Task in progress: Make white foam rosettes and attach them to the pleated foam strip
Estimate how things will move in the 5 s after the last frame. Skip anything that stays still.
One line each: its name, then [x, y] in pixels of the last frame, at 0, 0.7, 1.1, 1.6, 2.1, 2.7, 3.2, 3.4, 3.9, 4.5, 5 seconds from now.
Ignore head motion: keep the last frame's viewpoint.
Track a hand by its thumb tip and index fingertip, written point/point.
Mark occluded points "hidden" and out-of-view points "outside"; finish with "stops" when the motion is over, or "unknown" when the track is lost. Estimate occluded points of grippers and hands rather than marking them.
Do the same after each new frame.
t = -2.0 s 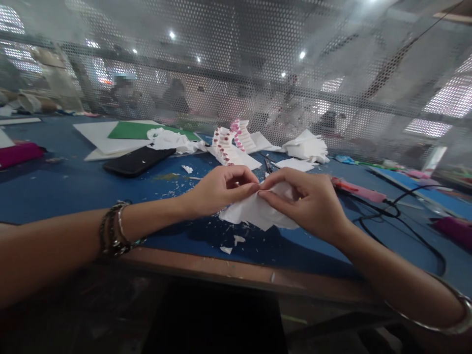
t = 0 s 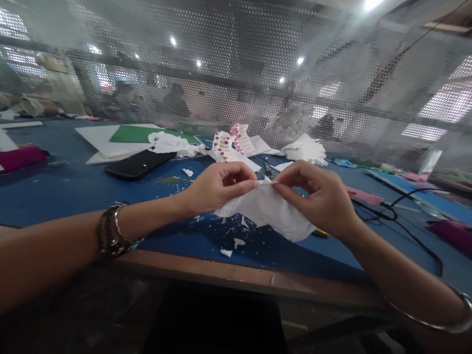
thin white foam sheet: [265, 206] [266, 204] [254, 192] [262, 166] [247, 213] [247, 216] [247, 209] [244, 206] [250, 206] stops
left hand: [256, 186]/[254, 189] [252, 189]/[261, 177] [248, 167]/[248, 172] [234, 165]/[227, 161] [220, 225]/[216, 229] [220, 225]/[218, 228] [232, 230]/[234, 234] [234, 222]/[235, 225] [233, 237]/[233, 243] [234, 231]/[226, 236] [228, 232]/[225, 236]
right hand: [277, 187]/[277, 189] [270, 187]/[264, 188] [262, 201]/[270, 200] [285, 175]/[288, 178] [274, 231]/[266, 231] [267, 238]/[264, 226] [247, 241]/[248, 238] [240, 231]/[244, 229] [243, 248]/[242, 243] [244, 235]/[248, 240] [245, 234]/[247, 238]

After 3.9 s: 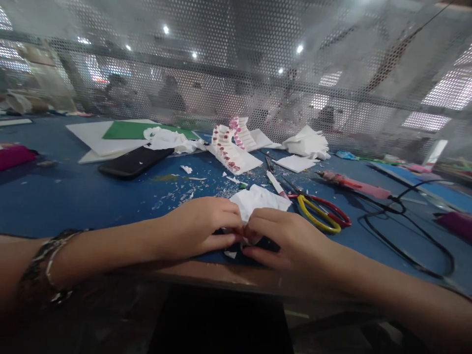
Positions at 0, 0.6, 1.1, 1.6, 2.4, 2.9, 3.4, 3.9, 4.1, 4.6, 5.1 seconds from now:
thin white foam sheet: [253, 204] [253, 200] [252, 200] [252, 200] [249, 205] [273, 139] [236, 194] [238, 196] [238, 197] [237, 195] [236, 193]
left hand: [236, 237]/[236, 243] [237, 230]/[229, 236] [231, 232]/[228, 236] [226, 245]/[236, 240] [244, 204]/[244, 204] [261, 139]/[252, 148] [239, 235]/[245, 234] [243, 233]/[233, 238] [240, 230]/[229, 238] [234, 234]/[227, 238] [235, 236]/[240, 235]
right hand: [248, 248]/[246, 243] [248, 235]/[252, 240] [249, 233]/[251, 238] [247, 242]/[243, 238] [246, 204]/[252, 210] [264, 136]/[265, 143] [261, 222]/[255, 226] [262, 236]/[259, 238] [257, 227]/[258, 233] [251, 224]/[258, 228] [253, 223]/[254, 224]

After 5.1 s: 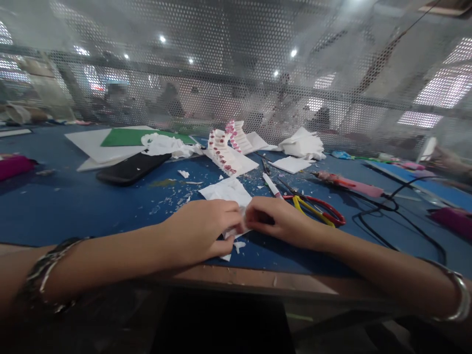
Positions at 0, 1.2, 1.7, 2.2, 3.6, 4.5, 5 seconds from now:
thin white foam sheet: [232, 196] [231, 198] [234, 193] [233, 189] [248, 171] [252, 183] [255, 189]
left hand: [231, 237]/[237, 237] [229, 232]/[220, 235] [233, 229]/[232, 235] [238, 220]/[233, 228] [256, 150]/[252, 160] [260, 155]/[254, 163] [258, 160]/[250, 166]
right hand: [249, 224]/[250, 226] [247, 220]/[251, 225] [254, 222]/[250, 226] [251, 227]/[247, 225] [260, 151]/[260, 159] [263, 161]/[263, 158] [265, 164]/[264, 168]

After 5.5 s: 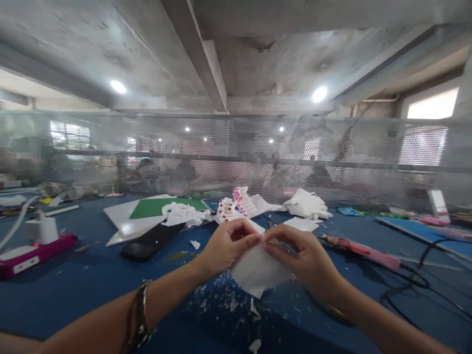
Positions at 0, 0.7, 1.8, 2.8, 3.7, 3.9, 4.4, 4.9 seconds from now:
thin white foam sheet: [261, 268] [260, 271] [267, 271] [270, 276] [267, 274] [268, 274] [264, 275] [264, 275]
right hand: [264, 246]/[262, 246] [266, 246]/[265, 250] [270, 238]/[267, 236] [264, 243]/[265, 248] [264, 245]/[265, 242] [263, 244]/[264, 244] [270, 249]/[264, 252] [269, 254]/[261, 258]

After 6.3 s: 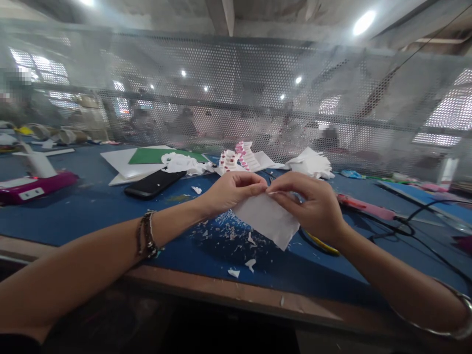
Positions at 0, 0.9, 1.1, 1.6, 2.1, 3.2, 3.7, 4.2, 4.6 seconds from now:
left hand: [269, 189]/[267, 193] [269, 186]/[269, 188] [271, 186]/[270, 186] [271, 185]/[269, 181] [279, 188]/[266, 190] [278, 192]/[273, 191] [270, 187]/[272, 189] [278, 189]/[275, 190] [273, 186]/[274, 187]
right hand: [273, 192]/[270, 195] [271, 186]/[271, 192] [269, 187]/[269, 193] [270, 189]/[270, 194] [271, 187]/[270, 191] [277, 189]/[281, 196] [277, 186]/[280, 192] [275, 189]/[283, 196] [276, 188]/[284, 195]

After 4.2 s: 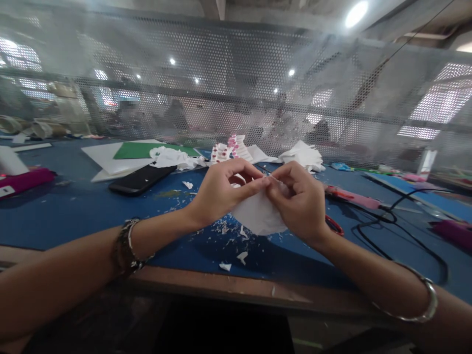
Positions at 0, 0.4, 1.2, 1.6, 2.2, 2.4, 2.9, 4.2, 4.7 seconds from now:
left hand: [269, 182]/[266, 184] [264, 179]/[265, 180] [264, 179]/[267, 179] [266, 180]/[268, 179] [261, 176]/[264, 177] [261, 174]/[264, 176] [264, 180]/[268, 178] [257, 173]/[257, 172] [259, 178]/[260, 177]
right hand: [266, 182]/[274, 189] [267, 181]/[275, 188] [267, 179]/[274, 187] [267, 179]/[273, 186] [267, 183]/[266, 181] [268, 184]/[262, 182] [267, 181]/[267, 181] [261, 184]/[258, 181] [265, 183]/[261, 182]

